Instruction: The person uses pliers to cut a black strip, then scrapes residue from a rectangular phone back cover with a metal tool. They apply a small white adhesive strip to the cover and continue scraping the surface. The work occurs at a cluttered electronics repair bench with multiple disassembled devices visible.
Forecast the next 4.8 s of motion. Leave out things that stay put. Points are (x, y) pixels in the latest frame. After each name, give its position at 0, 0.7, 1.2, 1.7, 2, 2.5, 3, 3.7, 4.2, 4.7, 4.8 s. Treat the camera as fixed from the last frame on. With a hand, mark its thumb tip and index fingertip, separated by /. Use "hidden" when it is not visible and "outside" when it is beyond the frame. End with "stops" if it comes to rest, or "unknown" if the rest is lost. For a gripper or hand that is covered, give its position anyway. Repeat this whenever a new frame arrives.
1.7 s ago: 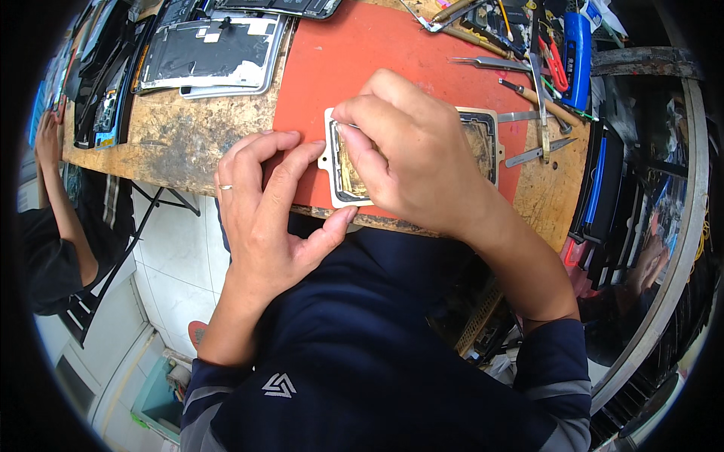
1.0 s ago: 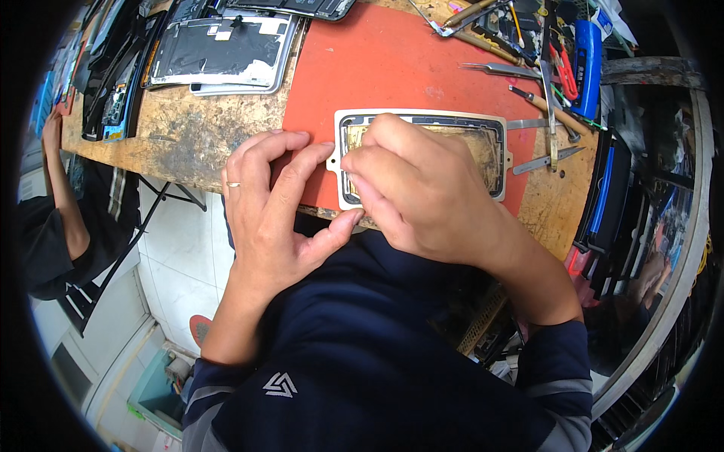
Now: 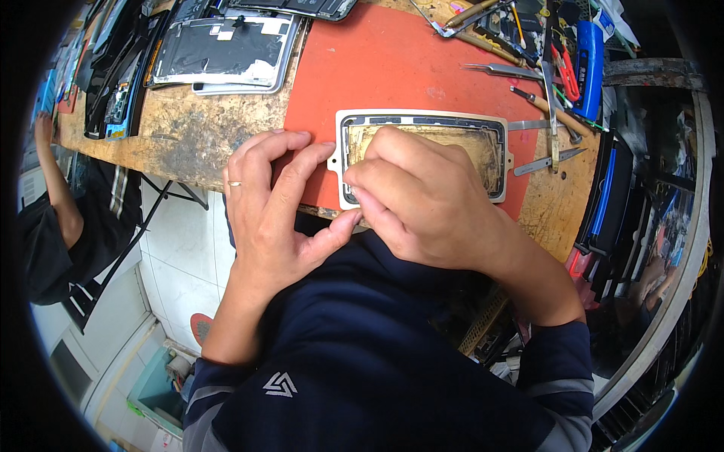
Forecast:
small flat metal scraper blade: (347, 184) (413, 132) (460, 97) (460, 168) (428, 137) (373, 89) hidden hidden hidden hidden hidden
left hand: (349, 208)/(326, 147) (348, 212)/(327, 149) (344, 207)/(323, 145) (352, 162)/(342, 146) (334, 183)/(322, 186) (379, 235)/(370, 163) (399, 256)/(372, 172) (386, 259)/(353, 132) (390, 253)/(367, 129) stops
right hand: (366, 193)/(358, 179) (367, 209)/(360, 196) (471, 107)/(467, 99) (464, 183)/(464, 172) (394, 128)/(389, 115) (386, 100)/(384, 84) (378, 125)/(385, 104) (389, 164)/(379, 142) (394, 239)/(399, 219) (396, 268)/(399, 255) (397, 270)/(398, 258)

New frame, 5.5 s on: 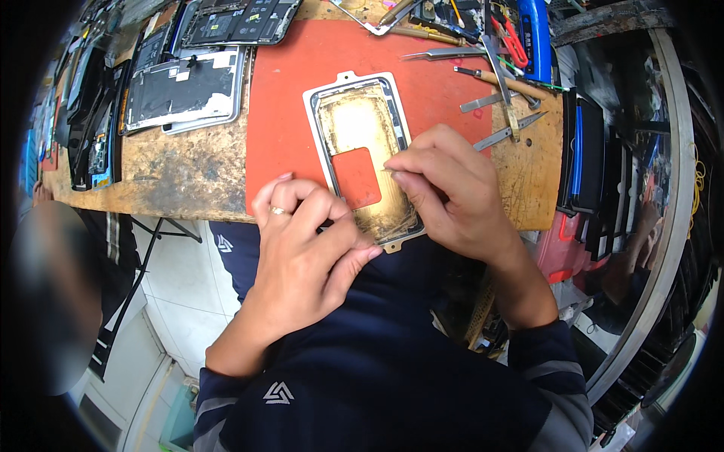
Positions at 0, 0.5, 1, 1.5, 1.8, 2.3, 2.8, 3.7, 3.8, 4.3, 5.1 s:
small flat metal scraper blade: (387, 168) (346, 115) (324, 94) (324, 94) hidden hidden hidden (374, 162) (359, 155) (335, 151) (343, 196)
left hand: (372, 254)/(356, 243) (334, 291)/(313, 273) (358, 265)/(342, 201) (309, 239)/(266, 179) (369, 256)/(333, 179) (363, 249)/(304, 157) (364, 249)/(327, 137) (375, 311)/(350, 312) (367, 303)/(338, 307) (358, 258)/(335, 211) (359, 252)/(323, 179)
right hand: (402, 172)/(395, 163) (366, 117)/(354, 104) (338, 100)/(327, 85) (338, 99)/(327, 86) (340, 109)/(323, 94) (346, 149)/(334, 133) (363, 231)/(358, 213) (397, 161)/(381, 153) (382, 159)/(366, 150) (355, 151)/(340, 141) (363, 202)/(353, 191)

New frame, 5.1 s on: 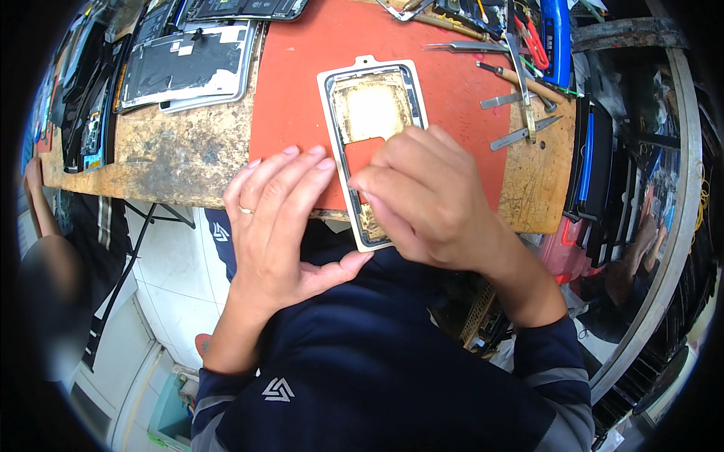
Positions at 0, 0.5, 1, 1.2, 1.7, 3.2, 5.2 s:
small flat metal scraper blade: (353, 188) (362, 200) hidden hidden hidden hidden (486, 134)
left hand: (365, 248)/(332, 168) (369, 248)/(336, 156) (370, 247)/(333, 153) stops
right hand: (373, 195)/(364, 183) (380, 215)/(377, 199) (374, 218)/(373, 205) (374, 237)/(374, 220) (380, 236)/(375, 218) (377, 235)/(372, 220) (476, 140)/(490, 117)

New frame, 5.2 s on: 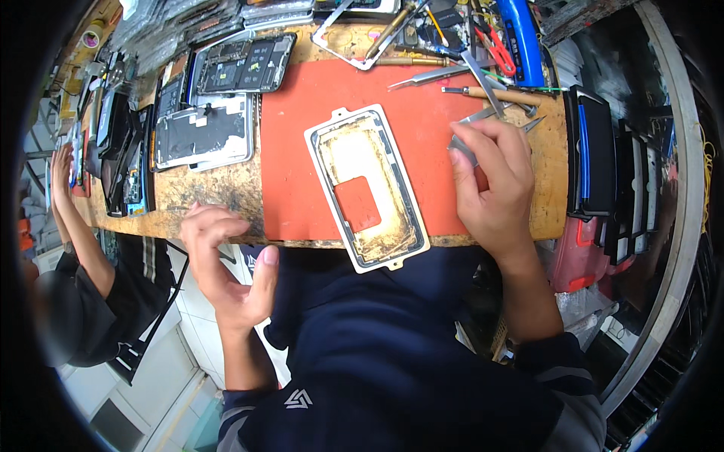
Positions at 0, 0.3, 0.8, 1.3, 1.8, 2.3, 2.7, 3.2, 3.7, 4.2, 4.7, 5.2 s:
gold rectangular phone mold with black frame: (366, 188) (360, 177) (341, 203) (353, 174) (357, 173) (357, 173) (357, 173) (357, 174) (356, 172) stops
blue electric glue remover tool: (520, 40) (520, 40) (520, 40) (574, 152) (407, 325) (399, 325) (388, 314) (379, 304) (395, 313) (441, 312) (414, 329) (515, 16)
left hand: (266, 242)/(245, 232) (263, 220)/(263, 215) (324, 233)/(318, 156) (348, 233)/(296, 159) (327, 257)/(316, 241) (325, 254)/(314, 242) (330, 255)/(316, 243) (334, 255)/(317, 242) (331, 253)/(313, 238) (348, 333)/(343, 322) (97, 244)/(127, 248) (345, 211)/(322, 125)
right hand: (458, 156)/(463, 133) (365, 237)/(375, 155) (531, 64)/(545, 52) (563, 104)/(564, 87) (402, 323)/(382, 281) (388, 319)/(372, 279) (375, 307)/(362, 268) (364, 298)/(354, 256) (382, 313)/(370, 269) (422, 333)/(413, 270) (407, 357)/(369, 288) (512, 23)/(526, 0)

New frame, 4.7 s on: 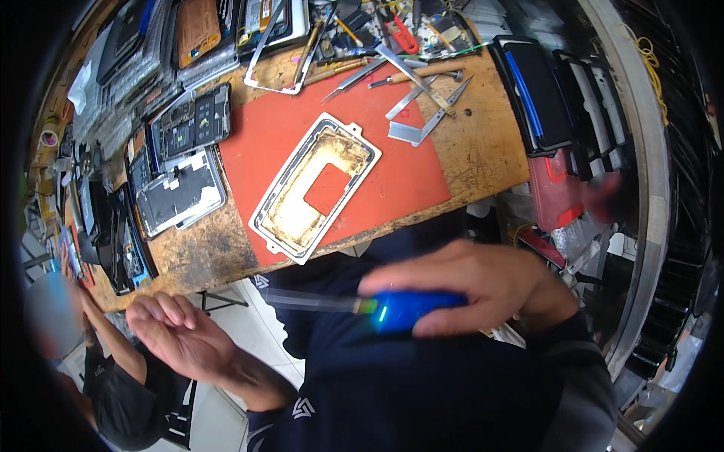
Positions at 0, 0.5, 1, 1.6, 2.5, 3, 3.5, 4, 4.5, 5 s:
gold rectangular phone mold with black frame: (316, 189) (317, 185) (306, 245) (225, 177) (223, 184) (223, 187) (223, 187) (222, 188) (225, 179) (224, 179)
small flat metal scraper blade: (404, 133) (404, 133) (398, 137) (366, 158) (312, 194) (309, 200) (311, 198) (308, 202) (309, 213) (304, 210)
blue electric glue remover tool: (415, 310) outside (457, 14) stops
left hand: (118, 320)/(146, 316) (322, 226)/(276, 159) (305, 210)/(277, 221) (231, 178)/(218, 135) (230, 181)/(208, 125) (235, 189)/(211, 133) (234, 193)/(210, 134) (222, 213)/(200, 136) (234, 189)/(218, 129) (239, 181)/(214, 137)
right hand: (415, 337)/(360, 285) (415, 6)/outside (416, 138)/(416, 119) (373, 158)/(368, 149) (318, 191)/(318, 194) (318, 197)/(314, 199) (321, 195)/(318, 199) (315, 199)/(314, 201) (318, 208)/(313, 210) (313, 206)/(310, 209)

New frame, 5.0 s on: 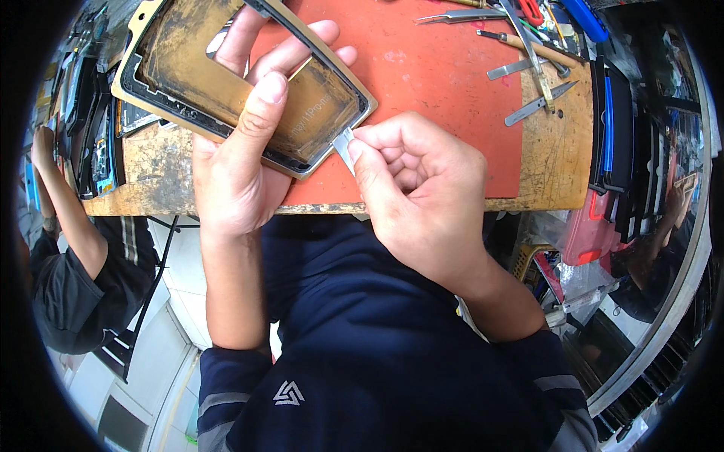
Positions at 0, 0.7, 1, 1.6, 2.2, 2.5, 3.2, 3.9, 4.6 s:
gold rectangular phone mold with black frame: (247, 71) (245, 73) (245, 73) (248, 69) (251, 72) (252, 67) (251, 73) (249, 73) (403, 159)
small flat metal scraper blade: (345, 146) (341, 151) (339, 153) (380, 139) hidden hidden (384, 142) (352, 139) (462, 135)
left hand: (270, 74)/(251, 17) (269, 75)/(269, 20) (267, 74)/(275, 21) (261, 61)/(257, 6) (274, 71)/(265, 14) (272, 67)/(260, 19) (269, 74)/(253, 26) (263, 77)/(249, 26) (282, 23)/(274, 20)
right hand: (354, 144)/(349, 147) (353, 149)/(348, 152) (349, 153)/(345, 156) (389, 141)/(383, 132) (311, 304)/(325, 299) (300, 296)/(315, 289) (396, 156)/(400, 144) (373, 144)/(371, 129) (468, 152)/(467, 131)

